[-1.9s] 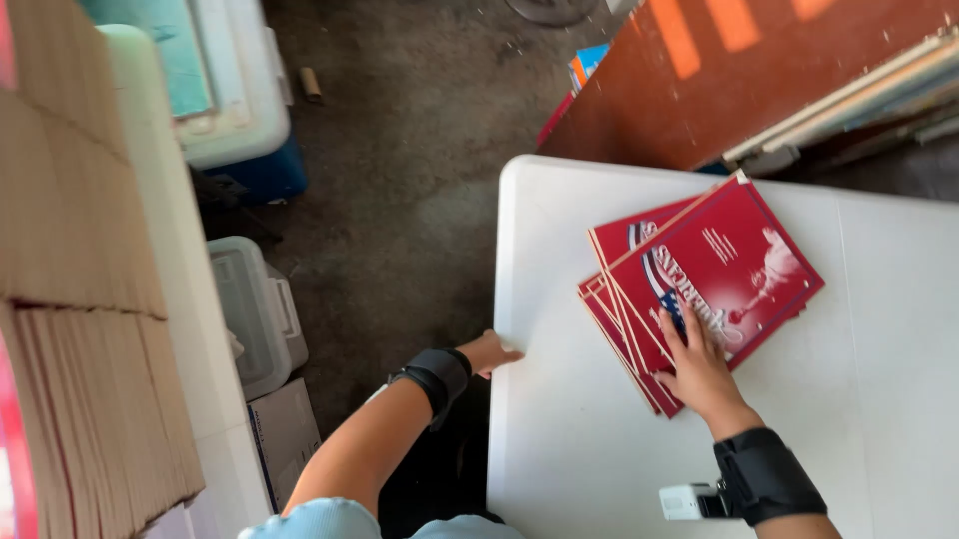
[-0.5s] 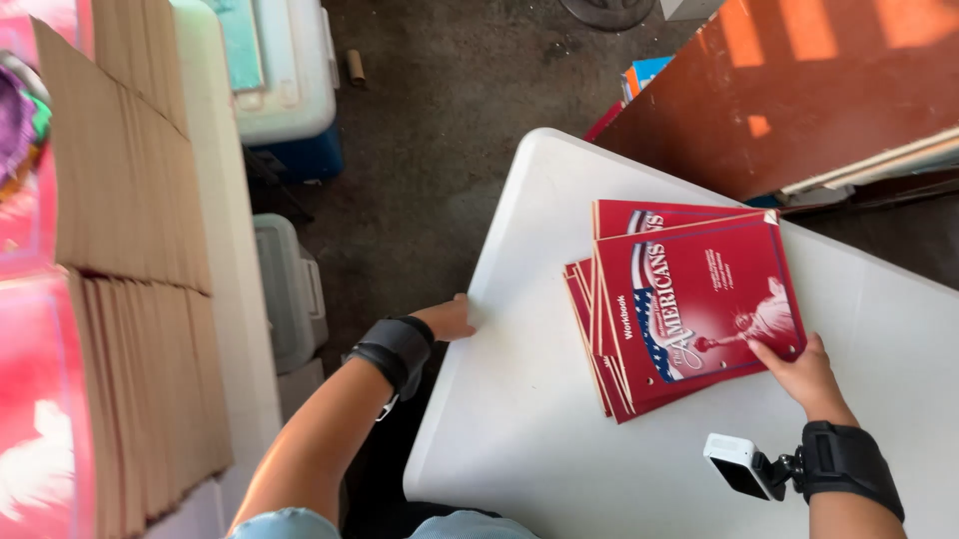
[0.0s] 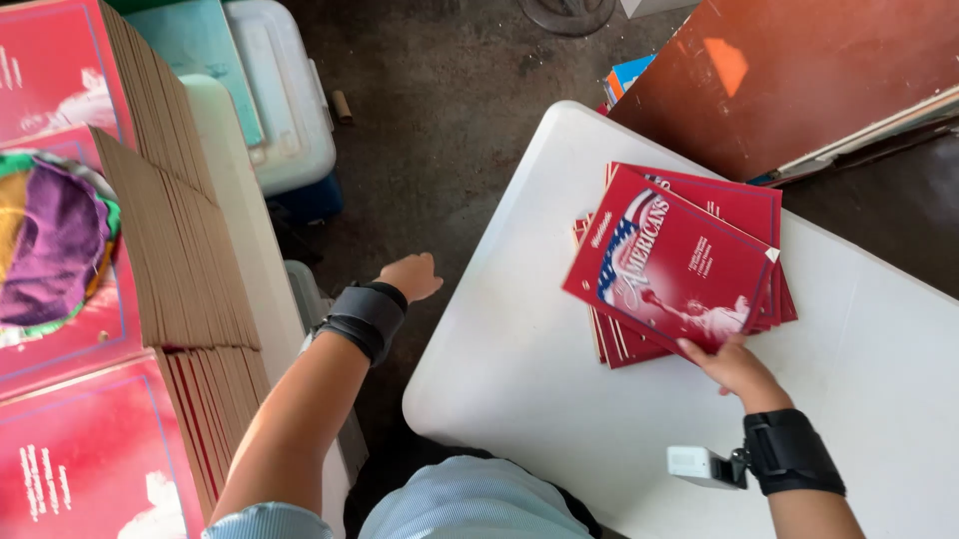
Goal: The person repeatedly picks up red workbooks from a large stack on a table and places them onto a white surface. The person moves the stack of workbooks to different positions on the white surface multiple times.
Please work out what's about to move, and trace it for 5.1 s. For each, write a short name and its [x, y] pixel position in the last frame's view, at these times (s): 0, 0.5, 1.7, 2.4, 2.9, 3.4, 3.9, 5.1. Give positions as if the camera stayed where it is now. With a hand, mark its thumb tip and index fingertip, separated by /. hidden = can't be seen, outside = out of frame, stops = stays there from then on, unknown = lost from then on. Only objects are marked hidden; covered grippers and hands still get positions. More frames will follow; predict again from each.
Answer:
white folding table: [704, 382] [753, 384] [685, 353] stops
red Americans workbook: [670, 269] [675, 287] [675, 287] [613, 252] [611, 208] [634, 256] [563, 205] [563, 205]
left hand: [441, 283]/[426, 272] [424, 365]/[412, 361] [476, 500]/[463, 494] [569, 325]/[524, 300] [554, 269]/[518, 237] [555, 290]/[540, 268] [355, 168]/[350, 167] [346, 167]/[346, 168]
right hand: [681, 343]/[738, 330] [805, 363]/[839, 364] [778, 498]/[817, 479] [682, 274]/[705, 241] [661, 280]/[733, 248] [714, 308]/[745, 300] [379, 102]/[392, 73] outside

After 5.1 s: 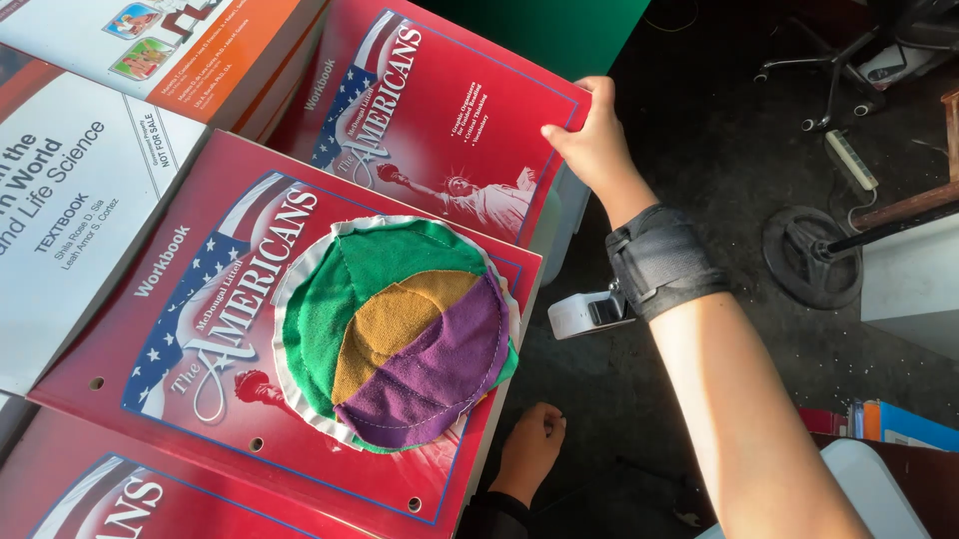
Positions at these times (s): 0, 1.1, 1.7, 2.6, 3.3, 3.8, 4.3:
white folding table: [862, 494] [862, 494] outside outside outside outside outside
bunch of red Americans workbooks: [435, 135] [939, 524] outside stops
left hand: [564, 420]/[557, 415] [655, 451]/[642, 437] [594, 533]/[550, 485] outside outside outside outside
right hand: [542, 132]/[578, 96] outside outside outside outside unknown

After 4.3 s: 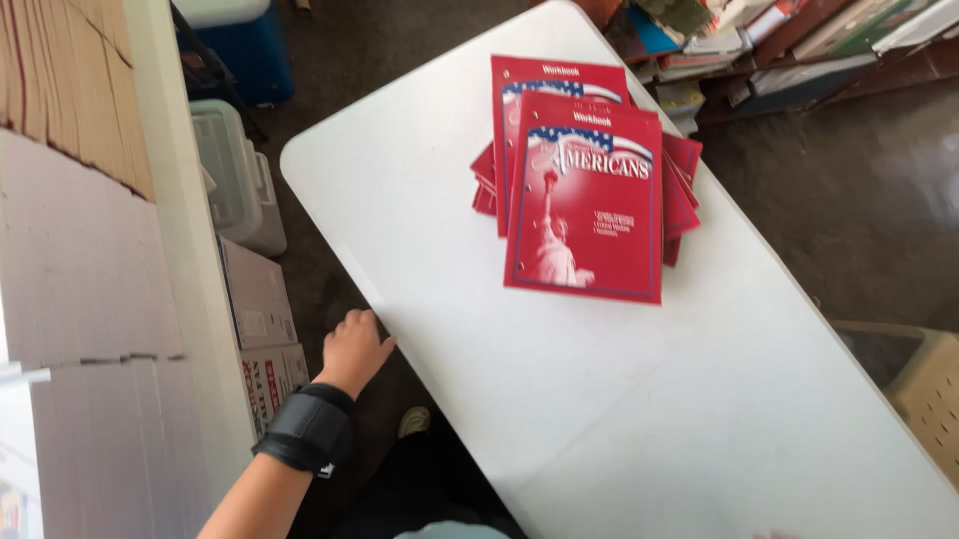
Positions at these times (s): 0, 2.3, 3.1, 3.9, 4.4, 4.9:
white folding table: [614, 374] outside stops
left hand: [394, 344]/[373, 324] [382, 173]/[359, 162] outside outside outside outside

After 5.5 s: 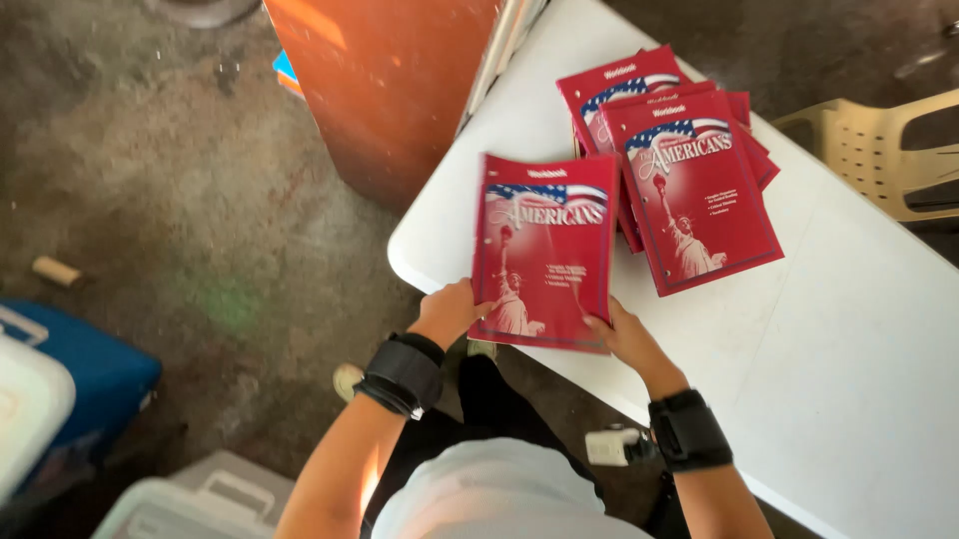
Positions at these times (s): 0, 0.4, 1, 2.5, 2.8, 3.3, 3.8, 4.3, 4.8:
red Americans workbook: [544, 252] [520, 244] [519, 261] [483, 97] stops
left hand: [491, 306]/[465, 301] [455, 296]/[430, 296] [388, 321]/[376, 317] [207, 434]/[187, 428] outside outside outside outside [23, 522]/[23, 519]
right hand: [585, 313]/[593, 294] [590, 294]/[622, 273] [545, 271]/[556, 242] [420, 363]/[418, 333] [168, 431]/[156, 397] outside outside outside outside

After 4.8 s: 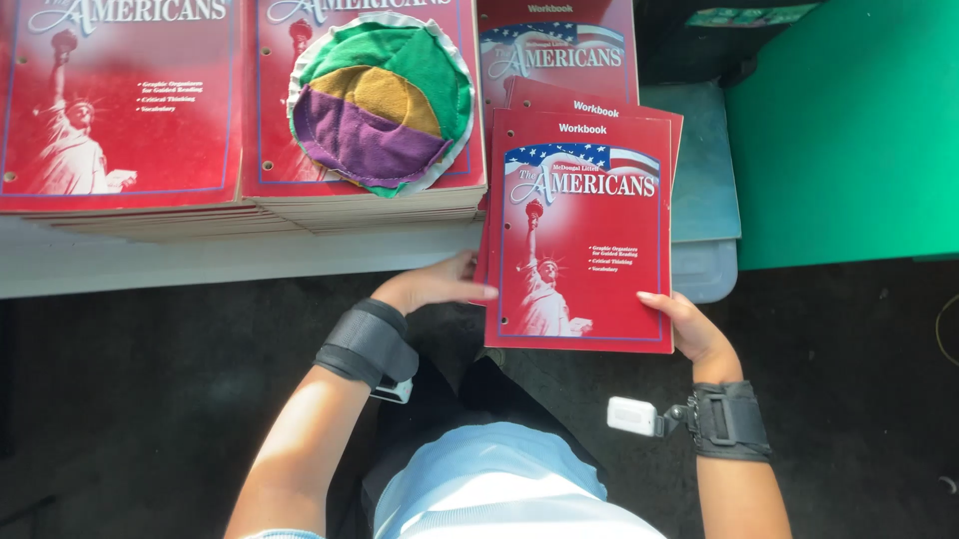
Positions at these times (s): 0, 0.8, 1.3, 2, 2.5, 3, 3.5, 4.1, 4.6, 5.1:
bunch of red Americans workbooks: [580, 225] [585, 303] outside outside outside stops
left hand: [494, 292]/[495, 263] [513, 290]/[523, 271] [462, 531]/[487, 503] outside outside outside outside [542, 479]/[558, 446] [480, 306]/[491, 267] [523, 291]/[515, 265]
right hand: [644, 285]/[629, 281] [544, 390]/[571, 379] outside outside outside outside outside outside [504, 454]/[536, 440] [650, 291]/[664, 280]

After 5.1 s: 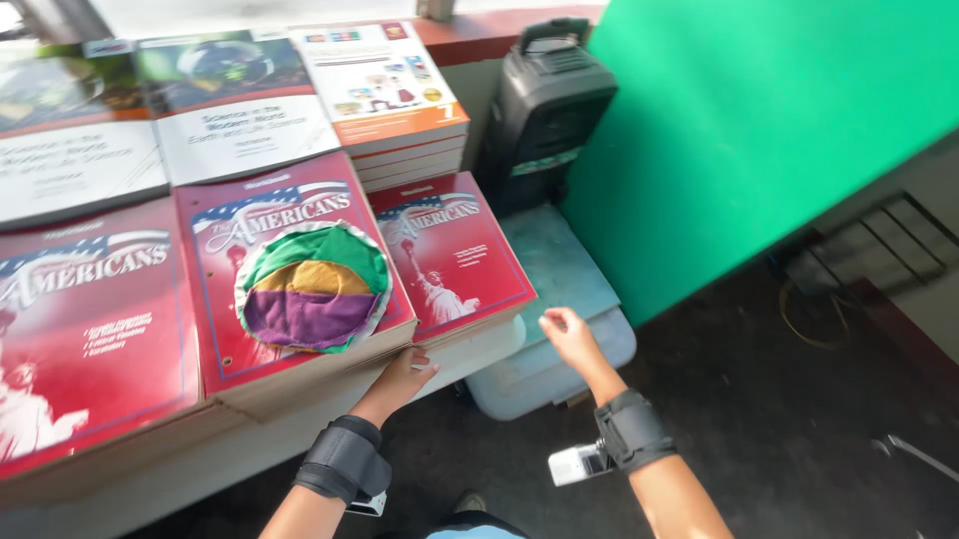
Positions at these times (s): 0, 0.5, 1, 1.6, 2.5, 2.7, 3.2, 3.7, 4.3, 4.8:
bunch of red Americans workbooks: [450, 255] [471, 236] [506, 276] [528, 325] [531, 416] [528, 450] [510, 472] outside outside outside
left hand: [437, 366]/[424, 349] [449, 360]/[433, 351] [444, 336]/[413, 344] [476, 362]/[460, 364] [485, 448]/[471, 433] [488, 495]/[478, 490] [453, 473]/[452, 470] outside outside outside
right hand: [536, 322]/[544, 311] [511, 276]/[537, 258] [549, 319]/[562, 307] [561, 340]/[566, 361] [556, 432]/[549, 423] [560, 481]/[554, 467] [533, 521]/[533, 510] outside outside outside

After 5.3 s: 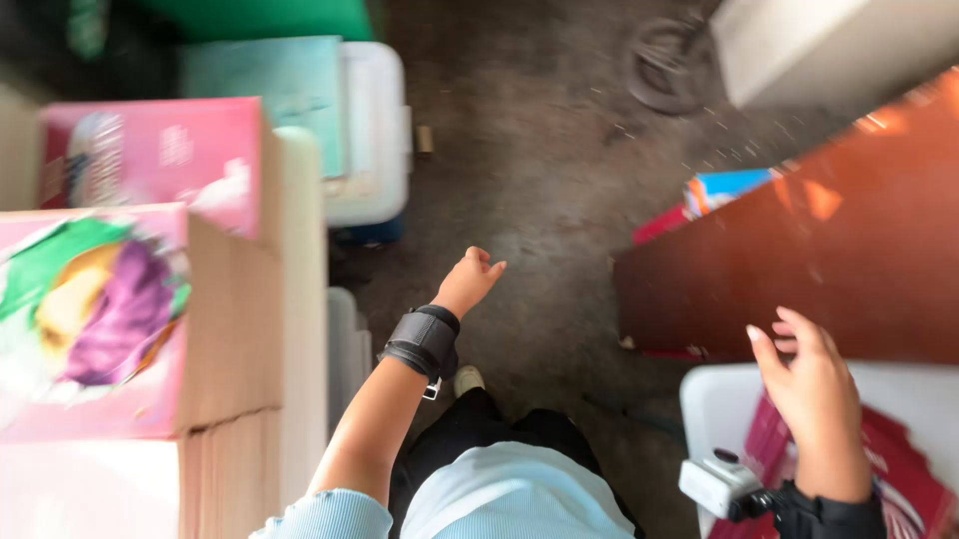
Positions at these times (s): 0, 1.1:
left hand: [503, 267]/[481, 259] [345, 284]/[295, 274]
right hand: [751, 333]/[780, 314] [295, 175]/[294, 160]

